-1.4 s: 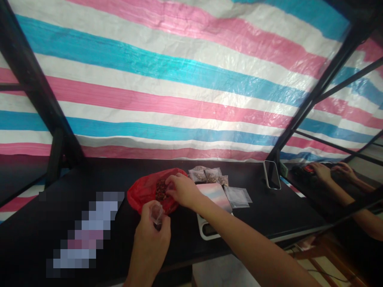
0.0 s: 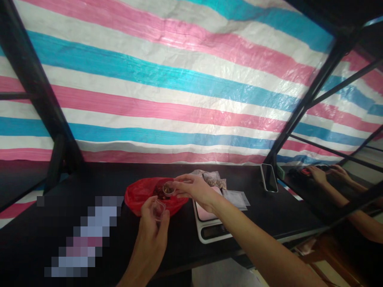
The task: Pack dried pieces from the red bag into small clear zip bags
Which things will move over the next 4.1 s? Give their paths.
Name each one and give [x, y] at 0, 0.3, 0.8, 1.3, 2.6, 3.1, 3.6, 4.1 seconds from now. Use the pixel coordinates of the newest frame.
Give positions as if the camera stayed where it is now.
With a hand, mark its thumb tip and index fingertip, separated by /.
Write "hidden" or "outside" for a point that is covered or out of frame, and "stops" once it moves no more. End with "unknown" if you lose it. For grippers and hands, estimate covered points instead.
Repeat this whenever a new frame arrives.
small clear zip bag: [159, 210] [161, 209] [159, 211] [146, 215] [157, 211] [154, 212] [150, 217] [146, 216]
small clear scoop cup: [169, 189] [168, 195] [165, 195] hidden [166, 187] [158, 200] [161, 195] [162, 192]
left hand: [164, 208]/[156, 198] [171, 205]/[161, 199] [171, 204]/[160, 200] [158, 206]/[150, 209] [169, 203]/[157, 198] [167, 204]/[154, 200] [163, 209]/[154, 211] [160, 202]/[153, 206]
right hand: [168, 183]/[172, 182] [166, 197]/[171, 190] [166, 199]/[162, 194] [164, 187]/[161, 185] [166, 183]/[167, 180] [159, 208]/[153, 201] [165, 187]/[162, 187] [160, 197]/[156, 195]

